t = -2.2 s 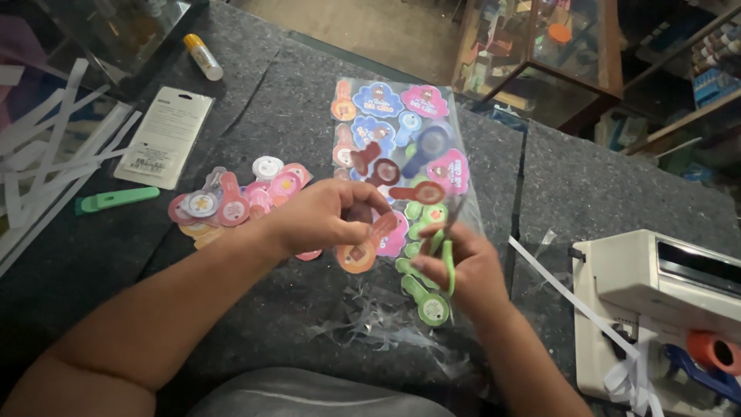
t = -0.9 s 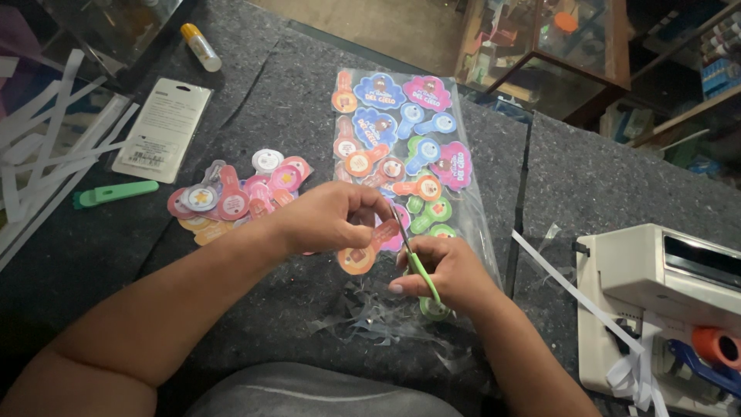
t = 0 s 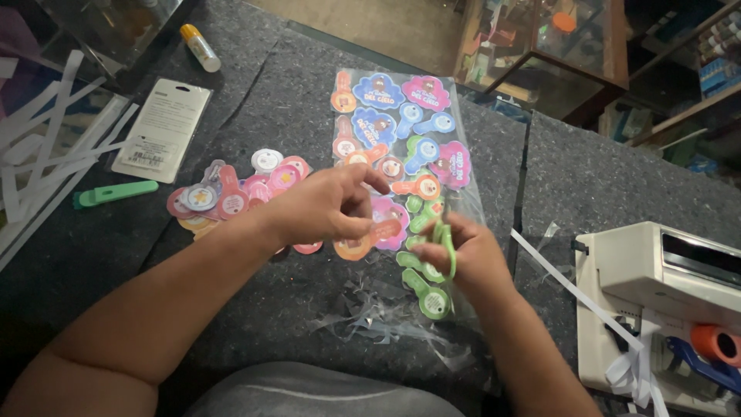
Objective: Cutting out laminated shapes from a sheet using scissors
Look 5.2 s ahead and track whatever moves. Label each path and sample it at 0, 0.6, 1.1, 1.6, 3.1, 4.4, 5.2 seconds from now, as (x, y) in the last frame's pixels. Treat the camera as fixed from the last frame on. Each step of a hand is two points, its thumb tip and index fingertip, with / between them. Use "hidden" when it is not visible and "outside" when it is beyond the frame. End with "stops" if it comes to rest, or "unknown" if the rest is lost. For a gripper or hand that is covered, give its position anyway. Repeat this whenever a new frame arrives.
green-handled scissors: (443, 235) (465, 224) (408, 248) stops
orange laminated cutout: (364, 240) (389, 226) (373, 188) (376, 194) (378, 185) (382, 193) (393, 215)
left hand: (366, 227)/(386, 195) (413, 250)/(410, 239) (385, 209)/(383, 212) (388, 216)/(390, 219) (386, 211)/(388, 215) (390, 200)/(389, 205) (403, 227)/(394, 230)
right hand: (410, 255)/(420, 236) (423, 228)/(440, 214) (378, 275)/(385, 237) (375, 268)/(386, 240) (390, 281)/(405, 266) (392, 281)/(406, 266) (380, 274)/(392, 251)

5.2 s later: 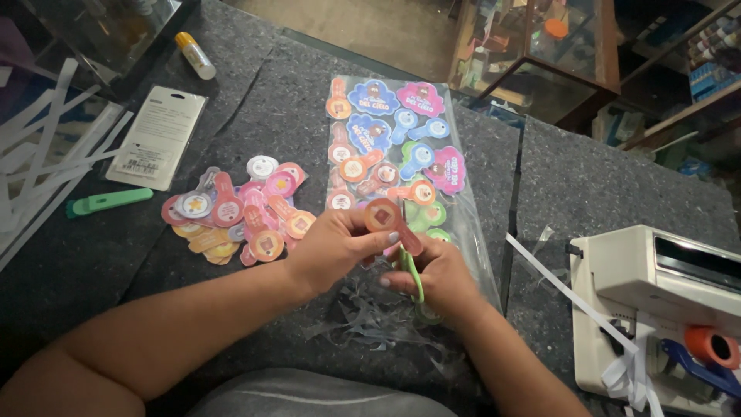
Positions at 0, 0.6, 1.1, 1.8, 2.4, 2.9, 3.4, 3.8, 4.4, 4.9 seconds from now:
orange laminated cutout: (389, 222) (387, 222) (388, 220) (386, 224) (385, 228) (387, 227) (384, 223) (380, 223) (382, 237) (380, 238)
left hand: (400, 234)/(391, 237) (396, 234)/(382, 241) (396, 233)/(380, 239) (386, 233)/(377, 241) (391, 236)/(380, 245) (396, 243)/(385, 245) (383, 239)/(380, 238) (382, 238)/(382, 237) (394, 257)/(390, 253) (386, 254)/(384, 252)
right hand: (378, 282)/(389, 258) (378, 283)/(391, 261) (386, 279)/(399, 260) (391, 279)/(401, 259) (388, 282)/(401, 263) (390, 281)/(403, 263) (396, 279)/(410, 262) (396, 282)/(407, 260) (392, 289)/(395, 262) (391, 288)/(397, 263)

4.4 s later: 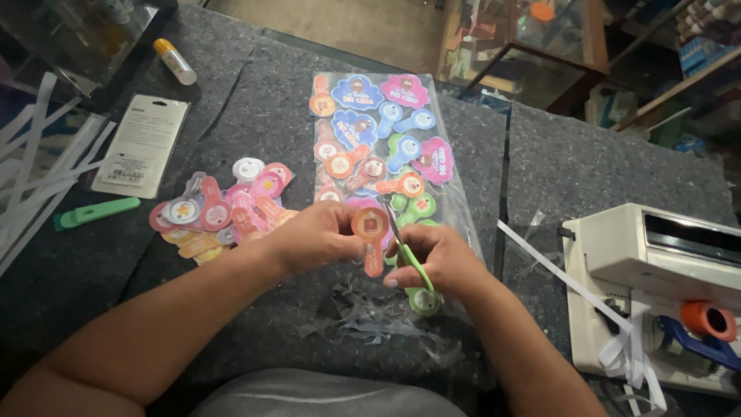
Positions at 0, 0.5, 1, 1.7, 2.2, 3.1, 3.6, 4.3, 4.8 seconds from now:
green-handled scissors: (405, 248) (405, 247) (406, 246) (409, 248) (408, 250) (404, 261) (413, 255) (448, 225) (438, 227)
orange laminated cutout: (370, 233) (369, 233) (366, 232) (360, 233) (357, 236) (352, 253) (351, 250) (286, 230) (245, 218)
pile of clear plastic trimmings: (367, 319) (367, 319) (367, 319) (367, 319) (367, 319) (367, 319) (367, 319) (367, 319) (381, 324)
left hand: (383, 251)/(379, 248) (375, 249)/(374, 248) (370, 251)/(372, 250) (359, 257)/(360, 259) (351, 255)/(349, 264) (346, 269)/(340, 283) (357, 258)/(338, 283) (242, 218)/(221, 211) (370, 324)/(392, 271)
right hand: (385, 284)/(387, 257) (384, 284)/(389, 257) (388, 284)/(395, 262) (390, 285)/(400, 265) (391, 287)/(400, 266) (391, 296)/(395, 270) (394, 281)/(403, 264) (413, 224)/(429, 220) (400, 235)/(416, 227)

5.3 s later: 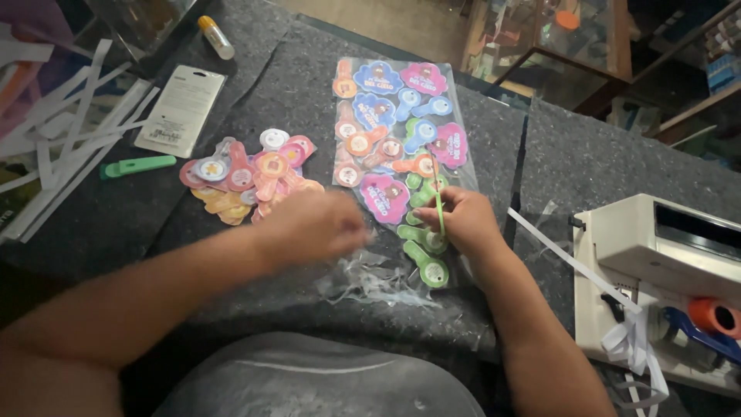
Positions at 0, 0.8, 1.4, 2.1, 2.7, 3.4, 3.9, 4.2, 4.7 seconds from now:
green-handled scissors: (439, 202) (445, 199) (458, 202) (504, 176) (500, 183) (483, 212) (482, 213) (479, 209) (475, 208)
laminated piece with orange and red shapes: (390, 148) (412, 168) (425, 170) (450, 153) (444, 160) (432, 164) (435, 158) (436, 166) (436, 170)
blue laminated cutout: (421, 134) (440, 147) (443, 144) (497, 119) (489, 134) (489, 163) (489, 154) (492, 166) (492, 170)
left hand: (367, 240)/(363, 237) (413, 174)/(411, 155) (424, 182)/(421, 167) (442, 126)/(442, 117) (445, 141)/(446, 139) (441, 133)/(439, 137) (440, 136)/(443, 130) (444, 145)/(448, 140) (445, 146)/(451, 139)
right hand: (413, 216)/(423, 210) (421, 210)/(430, 204) (430, 199)/(439, 198) (464, 177)/(487, 161) (465, 184)/(484, 166) (461, 240)/(466, 220) (458, 240)/(468, 223) (455, 236)/(462, 215) (452, 232)/(461, 216)

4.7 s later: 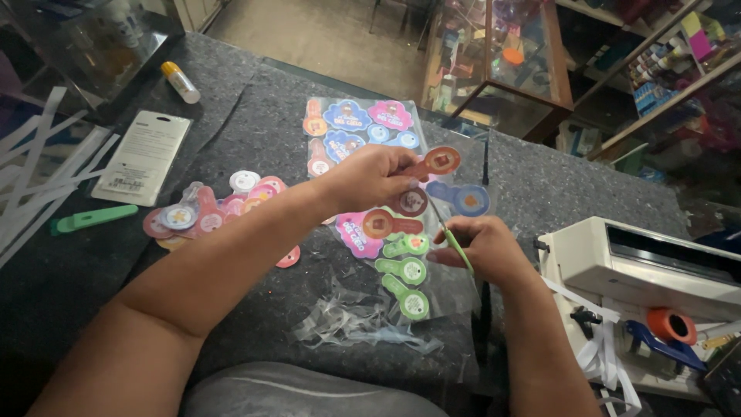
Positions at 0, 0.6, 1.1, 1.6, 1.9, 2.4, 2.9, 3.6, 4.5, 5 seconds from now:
green-handled scissors: (450, 236) (448, 237) (450, 237) (451, 246) (453, 246) hidden hidden hidden (482, 215) (493, 216)
laminated piece with orange and red shapes: (411, 202) (411, 207) (414, 206) (431, 204) (438, 205) (452, 201) (442, 206) (443, 206) (344, 229) (344, 229)
blue laminated cutout: (463, 199) (463, 205) (464, 203) (470, 172) (477, 167) (447, 148) (472, 154) hidden (437, 171) (447, 199)
left hand: (417, 180)/(423, 172) (420, 187)/(424, 182) (422, 187)/(426, 179) (426, 181)/(428, 165) (437, 190)/(425, 187) (427, 186)/(428, 174) (428, 187)/(430, 172) (425, 189)/(428, 164) (426, 170)/(420, 161) (428, 200)/(434, 186)
right hand: (431, 261)/(437, 245) (429, 263)/(436, 246) (431, 259)/(439, 247) (412, 255)/(424, 229) (412, 251)/(427, 224) (412, 244)/(427, 224) (412, 248)/(438, 240) (414, 239)/(436, 238) (456, 208)/(468, 210) (464, 210)/(475, 191)

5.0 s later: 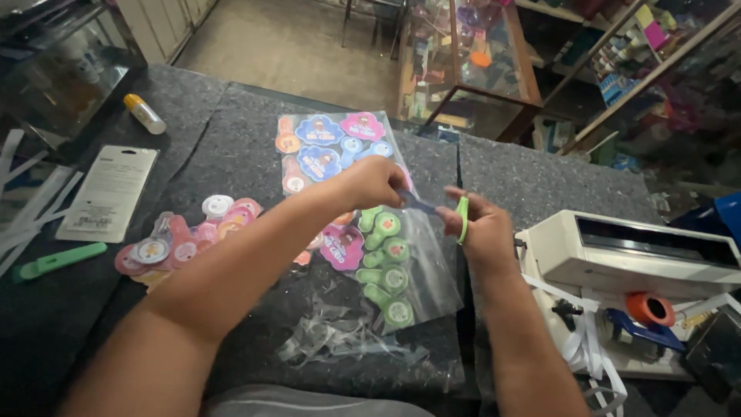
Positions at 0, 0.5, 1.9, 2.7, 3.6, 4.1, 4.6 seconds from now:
green-handled scissors: (463, 215) (466, 203) (422, 228) (423, 230) stops
blue laminated cutout: (419, 203) (409, 194) (400, 166) (403, 166) (402, 166) (405, 170) (407, 178)
left hand: (403, 205)/(408, 191) (391, 187)/(390, 177) (410, 182)/(411, 177) (408, 185)/(409, 177) (407, 186)/(408, 176) (407, 191)/(412, 180) (404, 179)/(399, 179)
right hand: (435, 212)/(444, 193) (437, 210)/(440, 207) (392, 243)/(401, 221) (390, 248)/(403, 234) (395, 250)/(410, 242) stops

